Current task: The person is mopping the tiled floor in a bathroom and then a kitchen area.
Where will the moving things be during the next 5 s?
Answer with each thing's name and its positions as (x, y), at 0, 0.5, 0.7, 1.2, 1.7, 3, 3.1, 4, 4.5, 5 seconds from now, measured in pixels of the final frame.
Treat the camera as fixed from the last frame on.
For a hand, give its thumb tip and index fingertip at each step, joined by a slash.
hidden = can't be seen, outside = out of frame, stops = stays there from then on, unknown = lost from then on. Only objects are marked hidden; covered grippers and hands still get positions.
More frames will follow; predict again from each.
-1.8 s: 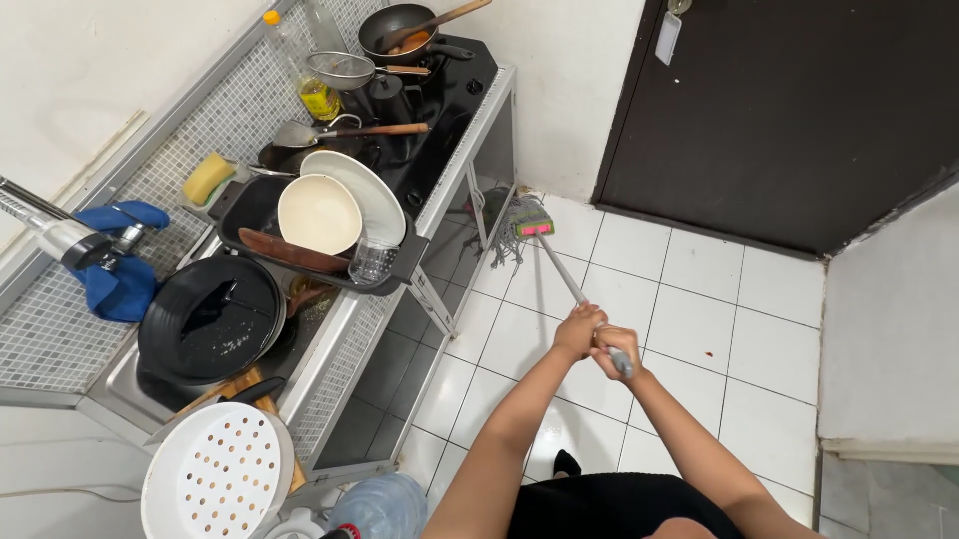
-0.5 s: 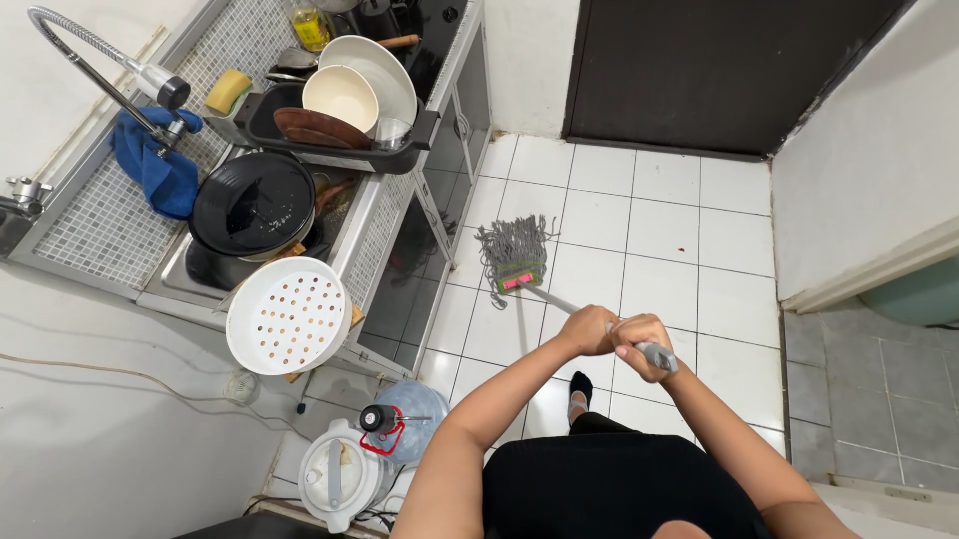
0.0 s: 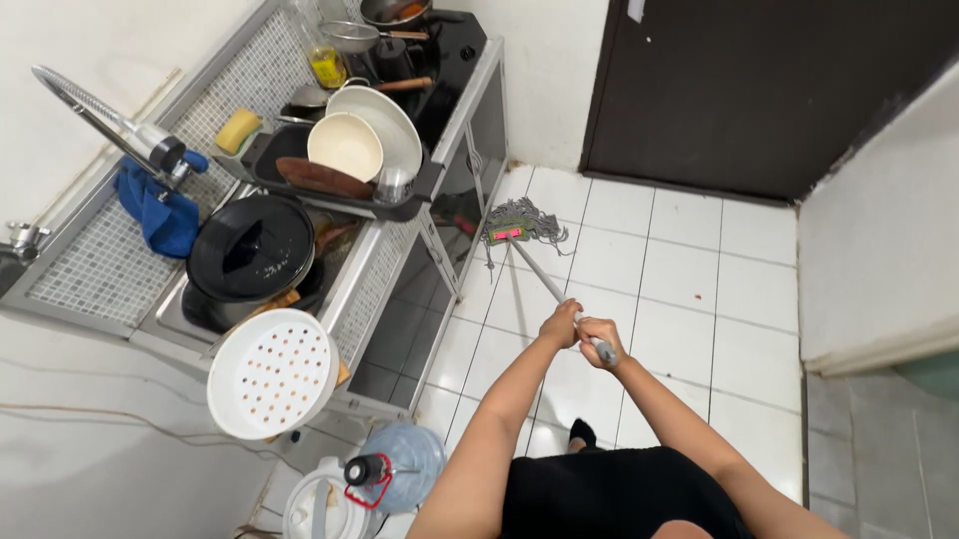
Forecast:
string mop with grey handle: (539, 273) (559, 242) (569, 260) (564, 302) (515, 282) (529, 263) (527, 267) (556, 196) (554, 207) (553, 284)
left hand: (581, 328)/(582, 309) (594, 313)/(595, 289) (628, 303)/(623, 287) (660, 328)/(649, 328) (576, 318)/(565, 313) (578, 306)/(577, 299) (577, 312)/(575, 306) (570, 271)/(562, 239) (590, 273)/(570, 235) (603, 327)/(595, 321)
right hand: (584, 343)/(590, 341) (591, 322)/(599, 318) (634, 318)/(647, 322) (794, 410)/(797, 400) (589, 337)/(597, 341) (596, 320)/(602, 325) (595, 326)/(600, 333) (571, 242)/(572, 240) (614, 253)/(615, 260) (609, 346)/(612, 351)

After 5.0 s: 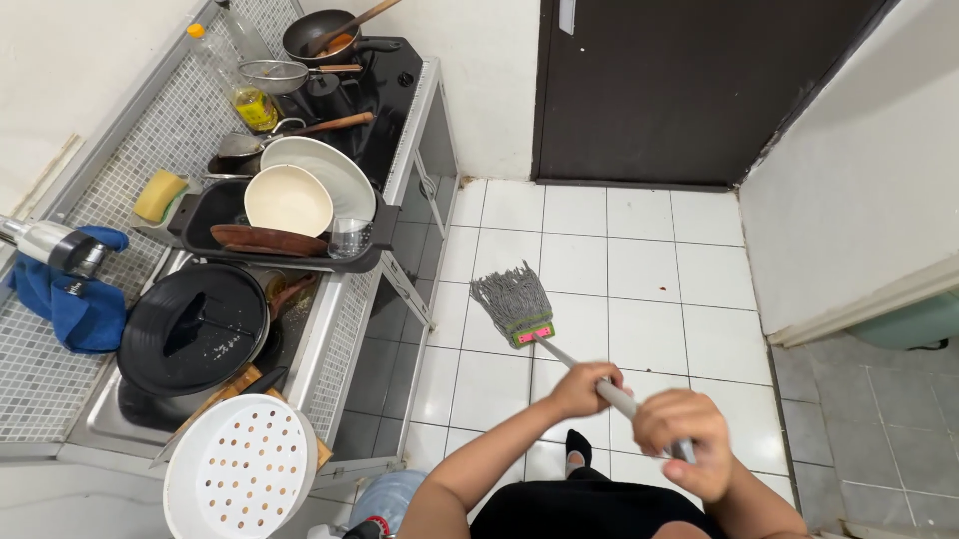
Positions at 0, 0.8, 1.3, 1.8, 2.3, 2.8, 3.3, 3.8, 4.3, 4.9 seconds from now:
string mop with grey handle: (563, 356) (575, 256) (580, 236) (602, 275) (559, 265) (563, 282) (602, 300) (579, 260) (597, 258) (624, 286)
left hand: (625, 389)/(614, 382) (614, 313)/(612, 301) (627, 285)/(627, 275) (675, 297)/(662, 295) (617, 308)/(606, 312) (625, 323)/(611, 321) (650, 341)/(645, 338) (626, 309)/(623, 300) (654, 301)/(648, 287) (698, 304)/(685, 311)
right hand: (658, 453)/(659, 450) (630, 335)/(631, 337) (651, 296)/(651, 300) (729, 293)/(732, 299) (635, 344)/(639, 343) (640, 348)/(646, 350) (685, 363)/(687, 364) (644, 327)/(642, 329) (684, 309)/(684, 313) (845, 341)/(840, 343)

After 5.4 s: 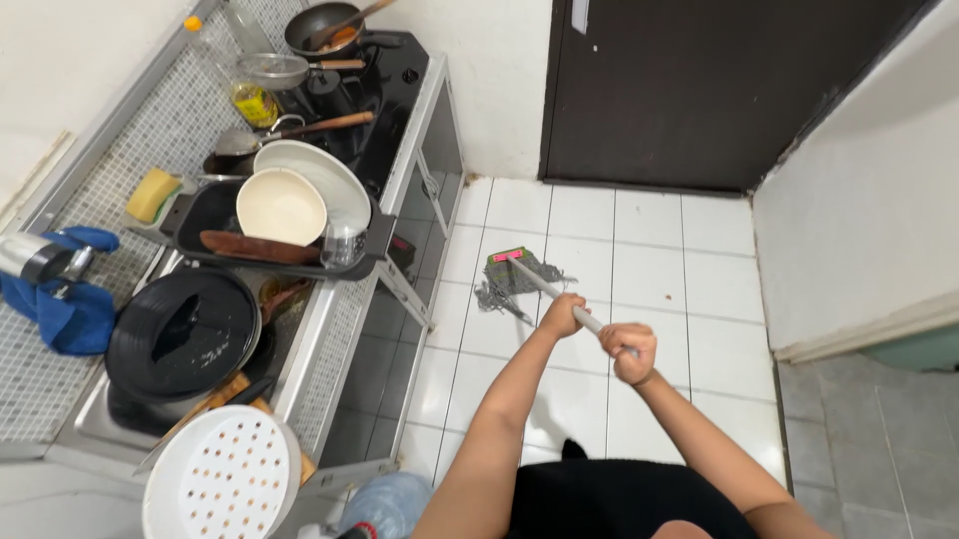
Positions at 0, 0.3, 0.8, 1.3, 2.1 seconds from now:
string mop with grey handle: (542, 284) (540, 266) (530, 277) (533, 255) (627, 263)
left hand: (593, 311)/(580, 314) (582, 298)/(571, 300) (574, 305)/(565, 309) (566, 293)/(558, 294) (655, 315)/(641, 315)
right hand: (617, 350)/(617, 352) (597, 333)/(599, 336) (593, 338)/(603, 344) (579, 322)/(583, 328) (685, 340)/(686, 353)

